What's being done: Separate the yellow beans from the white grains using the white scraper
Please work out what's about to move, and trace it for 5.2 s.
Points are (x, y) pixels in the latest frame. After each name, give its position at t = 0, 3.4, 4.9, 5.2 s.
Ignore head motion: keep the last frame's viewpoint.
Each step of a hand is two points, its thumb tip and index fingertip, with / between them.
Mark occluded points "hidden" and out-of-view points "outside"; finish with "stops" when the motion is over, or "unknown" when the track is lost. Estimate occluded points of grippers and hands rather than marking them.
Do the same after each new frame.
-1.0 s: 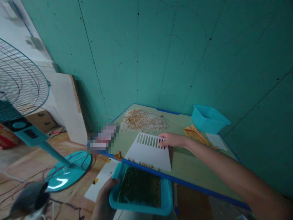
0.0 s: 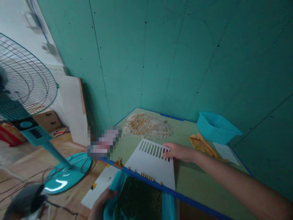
white slotted scraper: (152, 163) (137, 139) (162, 120) (161, 126)
blue tub of green and yellow beans: (140, 199) hidden (152, 200) (152, 203)
right hand: (161, 158)/(162, 153) (144, 146)/(142, 146) (170, 120)/(168, 120) (167, 124)/(166, 126)

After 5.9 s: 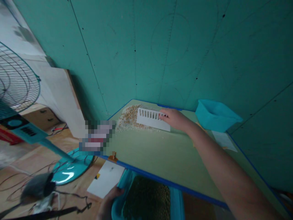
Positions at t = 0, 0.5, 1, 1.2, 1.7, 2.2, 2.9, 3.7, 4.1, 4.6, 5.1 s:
white slotted scraper: (154, 119) (161, 117) (164, 119) (159, 120) (156, 122) (154, 123) (154, 125) (153, 126) (152, 129) (151, 131) (149, 134)
small batch of yellow beans: hidden hidden hidden hidden hidden hidden (138, 136) (138, 138) (137, 143) (140, 149) (140, 149)
left hand: (125, 188)/(126, 179) (123, 189)/(124, 182) (124, 189)/(126, 182) (124, 189)/(127, 180) (125, 190)/(127, 180) (125, 189)/(128, 179) (125, 191)/(127, 181) (126, 191)/(126, 183) (124, 191)/(125, 182) (123, 190)/(125, 183) (119, 189)/(121, 179)
right hand: (160, 117)/(159, 119) (168, 114)/(167, 116) (170, 115)/(170, 117) (165, 118)/(165, 119) (163, 119)/(161, 119) (161, 120)/(161, 121) (160, 121)/(160, 122) (160, 122)/(159, 122) (159, 124)/(159, 125) (158, 125)/(157, 126) (155, 129)/(154, 129)

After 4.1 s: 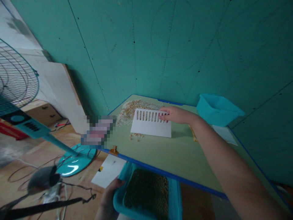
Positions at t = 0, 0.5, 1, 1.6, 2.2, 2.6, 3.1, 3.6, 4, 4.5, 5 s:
white slotted scraper: (152, 123) (150, 125) (148, 128) (147, 141) (150, 126) (150, 128) (148, 129) (147, 129) (147, 127) (146, 131) (144, 136)
blue tub of green and yellow beans: (148, 193) (147, 192) (144, 191) (142, 190) (142, 189) (142, 190) (141, 189) (139, 186) stops
small batch of yellow beans: (136, 136) (140, 142) (140, 142) (138, 139) (136, 137) (136, 140) (138, 144) (136, 145) (136, 145) (136, 144) (133, 149)
left hand: (125, 181)/(126, 174) (124, 181)/(125, 175) (120, 180)/(121, 171) (118, 180)/(120, 174) (119, 180)/(121, 175) (119, 179)/(120, 175) (118, 179)/(120, 174) (116, 178)/(116, 177) (116, 179)/(117, 171) (116, 178)/(116, 173) (114, 178)/(115, 170)
right hand: (159, 118)/(159, 120) (157, 119)/(157, 120) (155, 123)/(154, 123) (154, 132)/(156, 133) (156, 119)/(156, 121) (156, 120)/(156, 123) (155, 122)/(155, 124) (153, 122)/(153, 123) (155, 120)/(155, 121) (152, 123)/(153, 124) (151, 127)/(151, 129)

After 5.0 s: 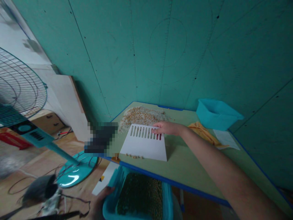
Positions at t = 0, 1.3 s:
small batch of yellow beans: (135, 156) (138, 165)

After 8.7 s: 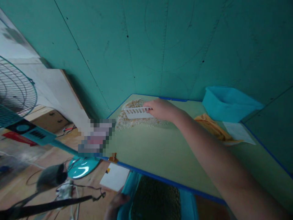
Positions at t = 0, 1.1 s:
white slotted scraper: (140, 113) (144, 118)
left hand: (123, 196)/(119, 193) (124, 194)/(123, 188)

